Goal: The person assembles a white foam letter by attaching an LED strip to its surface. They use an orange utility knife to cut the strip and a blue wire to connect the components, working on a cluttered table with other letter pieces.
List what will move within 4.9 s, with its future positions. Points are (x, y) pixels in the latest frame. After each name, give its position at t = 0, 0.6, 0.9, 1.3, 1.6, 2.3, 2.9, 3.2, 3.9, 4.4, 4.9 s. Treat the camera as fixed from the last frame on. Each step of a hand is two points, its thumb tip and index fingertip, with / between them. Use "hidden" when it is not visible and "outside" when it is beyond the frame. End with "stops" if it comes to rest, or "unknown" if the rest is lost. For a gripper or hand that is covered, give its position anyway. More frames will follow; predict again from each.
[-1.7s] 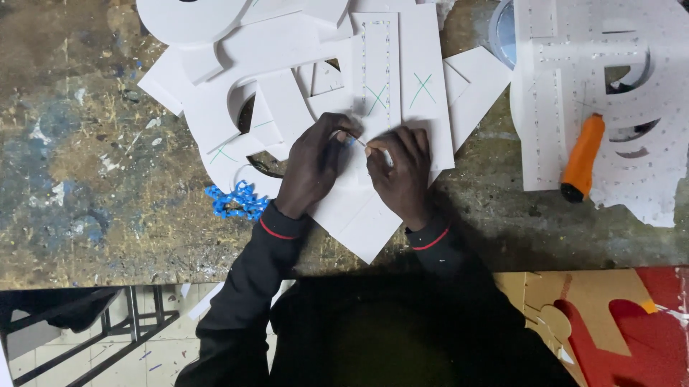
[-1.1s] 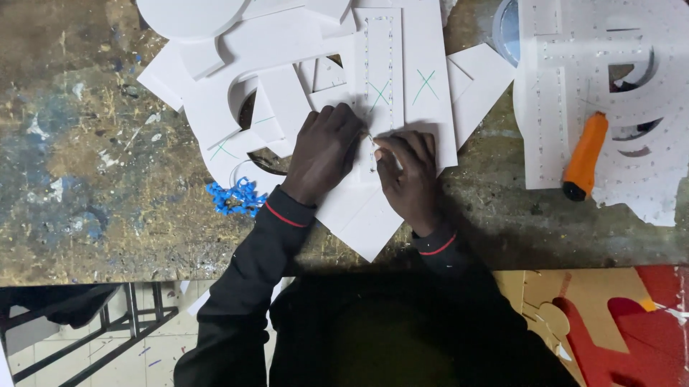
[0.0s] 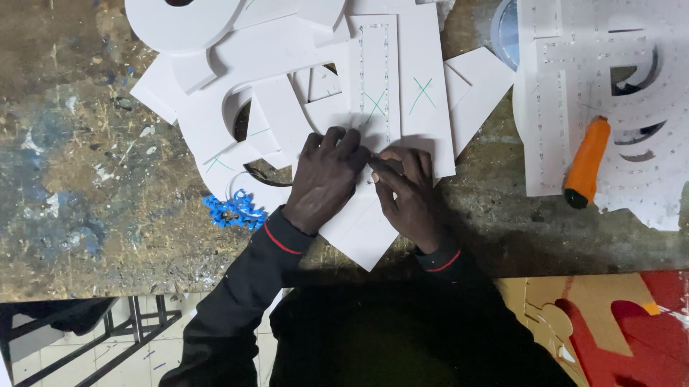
white foam letter with LEDs: (376, 103) (376, 103) (373, 103) (367, 102) (367, 101) (367, 100) (373, 100) (398, 93) stops
curly blue backing ribbon: (235, 211) (235, 211) (235, 211) (235, 211) (228, 209) (220, 191) (250, 216) stops
white LED strip: (369, 154) (355, 148) (349, 158) (348, 158) (347, 160) (285, 162) (350, 173) (360, 151) (346, 157) (333, 172) (323, 176)
left hand: (357, 165)/(363, 161) (350, 180)/(345, 152) (349, 175)/(342, 159) (347, 184)/(343, 170) (327, 199)/(342, 183) (118, 172)/(127, 157) (350, 187)/(338, 163) (355, 165)/(351, 153) (336, 177)/(339, 171) (323, 184)/(317, 170) (318, 183)/(316, 175)
right hand: (376, 175)/(367, 164) (377, 176)/(374, 148) (365, 177)/(363, 153) (350, 187)/(357, 151) (355, 180)/(360, 151) (360, 175)/(359, 152) (363, 181)/(361, 154) (374, 171)/(374, 144) (376, 169)/(359, 157) (378, 169)/(348, 164) (370, 169)/(339, 173)

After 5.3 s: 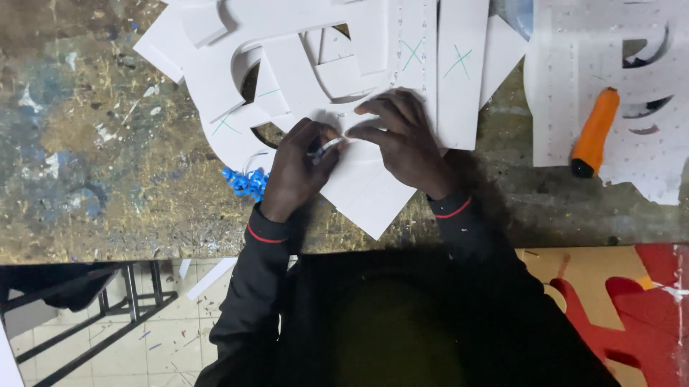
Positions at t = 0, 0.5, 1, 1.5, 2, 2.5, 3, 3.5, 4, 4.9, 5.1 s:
orange utility knife: (595, 132) (595, 132) (486, 121) (398, 117) (395, 111) (396, 98) (373, 93) (369, 94) (368, 89) (394, 80) (407, 70)
white foam letter with LEDs: (412, 55) (427, 49) (427, 49) (427, 49) (427, 49) (427, 49) (427, 49) (427, 49) (427, 49) (427, 49) (434, 42)
white LED strip: (332, 144) (377, 133) (371, 124) (355, 131) (360, 131) (356, 129) (363, 121) (366, 121) (364, 120) (359, 110) (357, 111)
left hand: (342, 146)/(336, 138) (379, 134)/(371, 137) (365, 131)/(360, 123) (352, 135)/(354, 125) (365, 132)/(372, 125) (364, 131)/(358, 121) (354, 130)/(360, 127) (358, 124)/(361, 127) (353, 124)/(356, 123) (361, 120)/(349, 120) (363, 119)/(353, 110)
right hand: (378, 132)/(349, 135) (545, 116)/(572, 90) (500, 137)/(511, 95) (394, 139)/(400, 102) (396, 128)/(401, 94) (387, 119)/(409, 72) (383, 116)/(379, 86) (377, 119)/(371, 86) (374, 114)/(372, 81) (398, 99)/(398, 77) (397, 89)/(404, 68)

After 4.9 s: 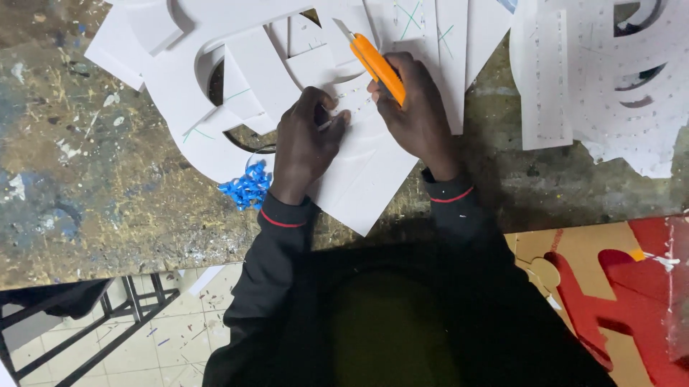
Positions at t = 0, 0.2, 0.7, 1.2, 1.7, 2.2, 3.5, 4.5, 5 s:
orange utility knife: (377, 69) (390, 57) (417, 80) (397, 135) (395, 140) (390, 142) (389, 147) (410, 129) (381, 166)
white foam letter with LEDs: (410, 27) (418, 23) (419, 21) (415, 35) (417, 43) (412, 36) (409, 36) (414, 32) (414, 32)
white LED strip: (340, 105) (338, 107) (362, 104) (367, 95) (364, 97) (360, 95) (355, 87) (350, 95) (330, 92)
left hand: (344, 116)/(330, 117) (345, 115)/(334, 106) (364, 110)/(359, 107) (362, 100)/(354, 106) (362, 99)/(356, 107) (362, 101)/(351, 93) (356, 101)/(355, 69) (352, 96)/(343, 88) (335, 85)/(337, 80)
right hand: (382, 91)/(380, 67) (380, 81)/(386, 57) (404, 106)/(421, 49) (397, 163)/(403, 116) (394, 166)/(401, 120) (389, 170)/(394, 122) (382, 180)/(376, 131) (391, 149)/(418, 109) (380, 183)/(385, 147)

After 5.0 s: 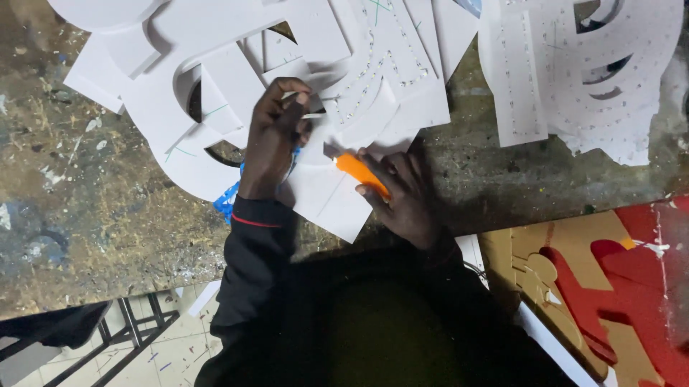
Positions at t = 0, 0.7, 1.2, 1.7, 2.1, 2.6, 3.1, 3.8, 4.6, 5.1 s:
orange utility knife: (360, 173) (377, 181) stops
white foam letter with LEDs: (385, 43) (381, 26) (490, 23) (553, 23) (574, 41) stops
curly blue backing ribbon: (228, 200) (228, 200) (228, 200) (228, 200) (264, 205) (259, 188) (199, 157) (241, 155) stops
white LED strip: (301, 105) (328, 117) (329, 110) (358, 127) (360, 160) (389, 104) (515, 118) (480, 178) (468, 192) (458, 186)
left hand: (305, 98)/(308, 93) (354, 115)/(326, 92) (318, 114)/(322, 100) (360, 144)/(359, 104) (363, 183)/(361, 136) (264, 149)/(268, 139) outside (266, 104)/(270, 90) (295, 117)/(297, 105) (296, 125)/(296, 106)
right hand: (359, 190)/(360, 154) (389, 96)/(413, 55) (494, 108)/(543, 81) (519, 104)/(527, 83) (363, 152)/(363, 144) (499, 67)/(508, 67) (570, 60)/(569, 60) (473, 111)/(471, 97) (464, 127)/(466, 107) (458, 120)/(474, 89)

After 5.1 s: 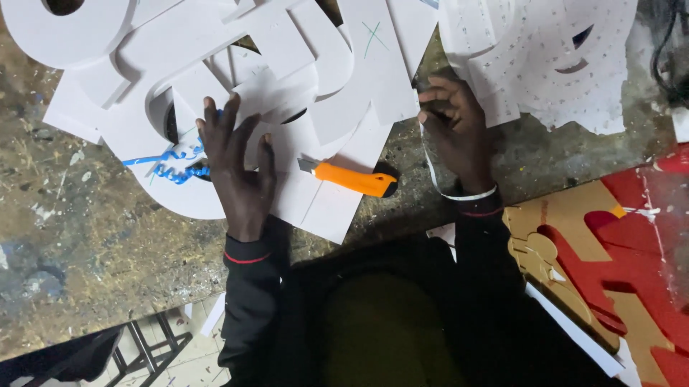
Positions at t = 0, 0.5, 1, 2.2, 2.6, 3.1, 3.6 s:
plain white foam letter with green X: (374, 38) (372, 41) (353, 51) (358, 52) (365, 53) stops
white LED strip: (433, 175) (436, 163) (456, 141) (503, 157) (502, 182) (496, 170) (474, 141)
left hand: (264, 136)/(261, 118) (364, 124)/(357, 84) (318, 122)/(315, 97) (323, 127)/(320, 100) (412, 160)/(419, 133) (489, 177)/(495, 165) (464, 126)/(476, 121)
right hand: (423, 112)/(434, 80) (435, 92)/(448, 63) (447, 49)/(461, 10) (527, 68)/(533, 44) (513, 76)/(510, 60) (504, 67)/(505, 51) (543, 97)/(536, 83)

